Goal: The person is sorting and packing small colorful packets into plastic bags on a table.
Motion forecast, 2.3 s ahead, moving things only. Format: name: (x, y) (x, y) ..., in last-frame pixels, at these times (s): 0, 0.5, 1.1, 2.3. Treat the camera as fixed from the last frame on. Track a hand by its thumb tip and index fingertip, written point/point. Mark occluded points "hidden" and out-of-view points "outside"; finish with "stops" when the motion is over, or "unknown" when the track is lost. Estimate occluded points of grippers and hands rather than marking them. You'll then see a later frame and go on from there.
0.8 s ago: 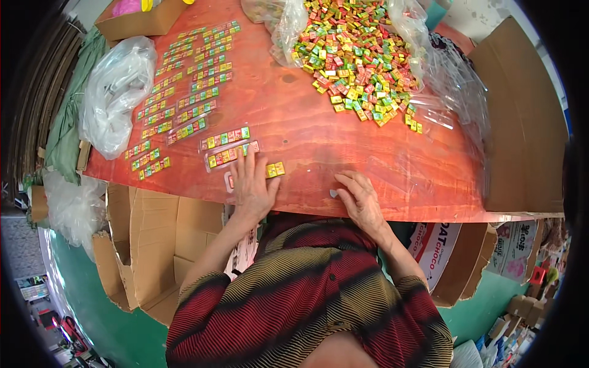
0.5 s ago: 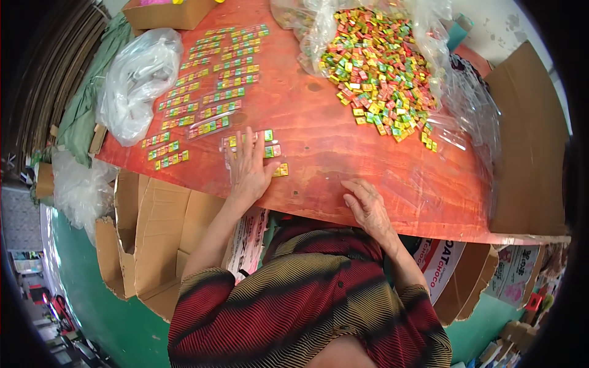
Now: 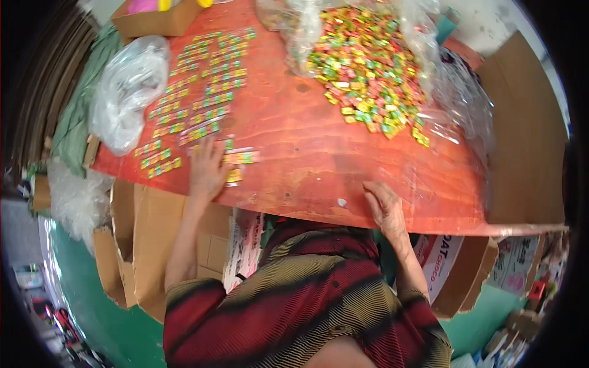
clear sleeve filled with colorful packets: (234, 158) (226, 154) (195, 165) (204, 159)
clear sleeve filled with mostly yellow packets: (224, 178) (215, 175) (198, 180) (209, 173)
empty clear plastic sleeve: hidden hidden (395, 176) (338, 177)
empty clear plastic sleeve: hidden hidden (408, 178) (387, 173)
left hand: (233, 167)/(225, 143) (265, 178)/(256, 149) (227, 170)/(224, 151) (323, 190)/(325, 178)
right hand: (369, 195)/(368, 185) (380, 193)/(380, 185) (411, 192)/(415, 181) (381, 185)/(382, 181)

